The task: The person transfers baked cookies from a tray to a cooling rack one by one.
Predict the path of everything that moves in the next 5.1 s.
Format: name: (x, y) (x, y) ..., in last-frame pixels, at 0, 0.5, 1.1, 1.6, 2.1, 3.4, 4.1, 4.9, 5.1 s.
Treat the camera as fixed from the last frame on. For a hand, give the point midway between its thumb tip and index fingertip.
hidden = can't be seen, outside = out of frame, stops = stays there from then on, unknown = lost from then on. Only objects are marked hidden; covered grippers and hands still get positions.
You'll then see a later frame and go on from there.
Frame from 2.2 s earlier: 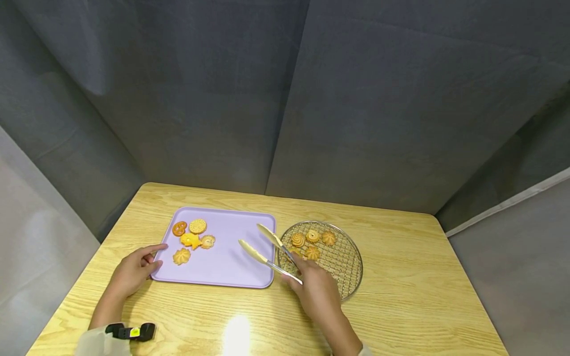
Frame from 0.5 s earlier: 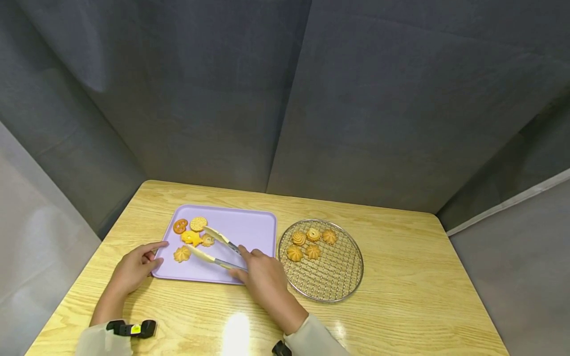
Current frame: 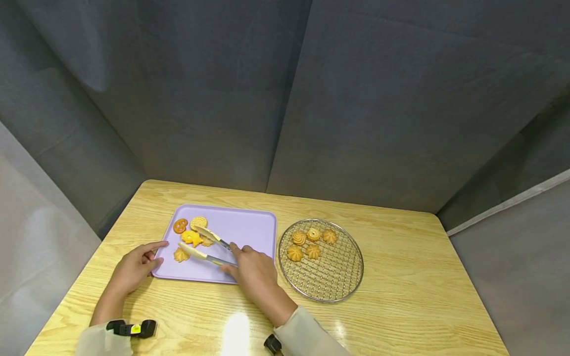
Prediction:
metal tongs with cream tips: (213, 250) (209, 248) (209, 246) (208, 247) (209, 247) (215, 251) (230, 253) (255, 257) (263, 258)
fish-shaped cookie: (191, 237) (191, 237) (189, 236) (188, 237) (188, 236) (194, 238) (207, 238) (230, 237) (238, 237)
right hand: (236, 253) (231, 249) (231, 248) (230, 248) (229, 249) (238, 253) (252, 256) (277, 262) (284, 264)

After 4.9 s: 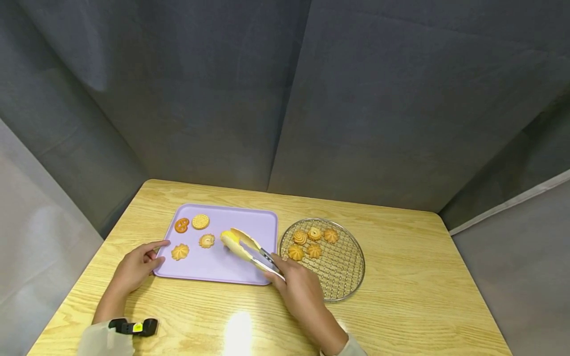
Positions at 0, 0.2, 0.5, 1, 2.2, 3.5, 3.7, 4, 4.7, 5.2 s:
metal tongs with cream tips: (256, 256) (264, 257) (275, 258) (293, 259) (343, 268) (354, 274) (353, 274) (346, 273) (332, 271) (318, 267)
fish-shaped cookie: (231, 236) (239, 236) (250, 237) (269, 236) (323, 242) (333, 248) (333, 248) (330, 251) stops
right hand: (277, 261) (285, 263) (296, 266) (315, 268) (360, 279) (370, 281) (368, 281) (364, 280) (350, 278) (336, 275)

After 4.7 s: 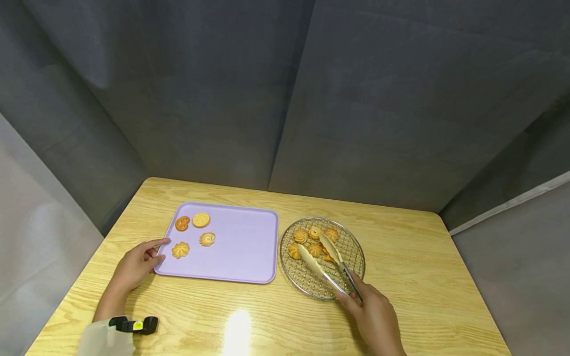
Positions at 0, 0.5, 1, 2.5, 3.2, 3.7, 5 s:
metal tongs with cream tips: (332, 270) (318, 266) (298, 260) (248, 254) (236, 251) (229, 249) (237, 253)
right hand: (350, 277) (336, 274) (319, 267) (268, 257) (255, 252) (248, 251) (257, 256)

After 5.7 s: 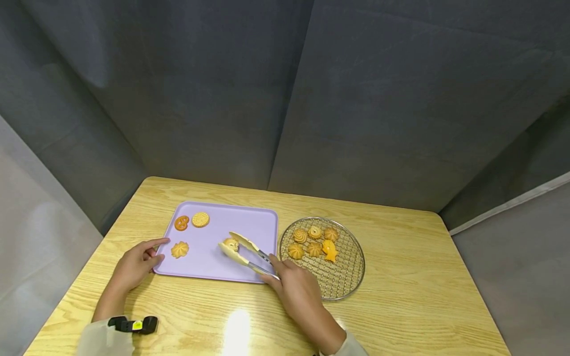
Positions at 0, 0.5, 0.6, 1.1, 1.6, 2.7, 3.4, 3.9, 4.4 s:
metal tongs with cream tips: (255, 259) (274, 263) (278, 264) (303, 271) (320, 283) (322, 280) (314, 270) (295, 261) (279, 255)
ring-shaped swirl cookie: (231, 245) (249, 247) (253, 248) (278, 254) (295, 263) (297, 265) stops
left hand: (177, 246) (176, 247) (177, 247) (177, 246) (177, 246) (177, 247) (172, 258) stops
right hand: (275, 263) (294, 269) (298, 270) (322, 278) (339, 289) (341, 285) (332, 273) (315, 265) (299, 259)

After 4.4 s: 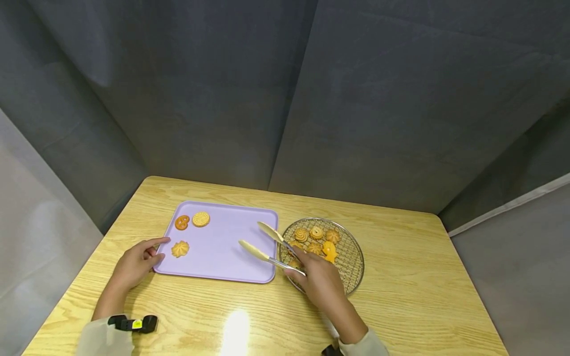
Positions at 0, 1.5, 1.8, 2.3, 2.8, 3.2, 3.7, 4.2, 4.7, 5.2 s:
metal tongs with cream tips: (277, 251) (234, 238) (227, 234) (224, 227) (226, 230) (231, 236) (239, 243) (252, 251) (272, 261) (297, 268)
round flat patterned cookie: (201, 219) (201, 219) (201, 219) (202, 218) (204, 220) (208, 225) (214, 231) (226, 236) (244, 242) (269, 247)
right hand: (297, 256) (254, 240) (247, 235) (242, 230) (245, 233) (250, 238) (258, 246) (273, 254) (292, 265) (316, 274)

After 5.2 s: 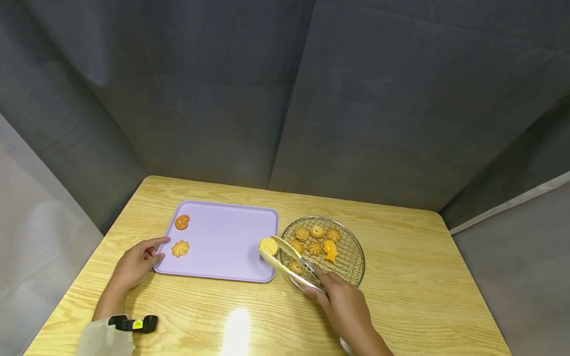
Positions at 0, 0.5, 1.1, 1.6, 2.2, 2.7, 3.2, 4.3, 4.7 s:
metal tongs with cream tips: (297, 267) (322, 274) (341, 288) (344, 290) (334, 284) (316, 280) (303, 273) (260, 257) (242, 254)
round flat patterned cookie: (268, 246) (296, 252) (313, 264) stops
right hand: (316, 273) (342, 282) (359, 294) (361, 296) (353, 290) (336, 282) (323, 275) (282, 258) (265, 254)

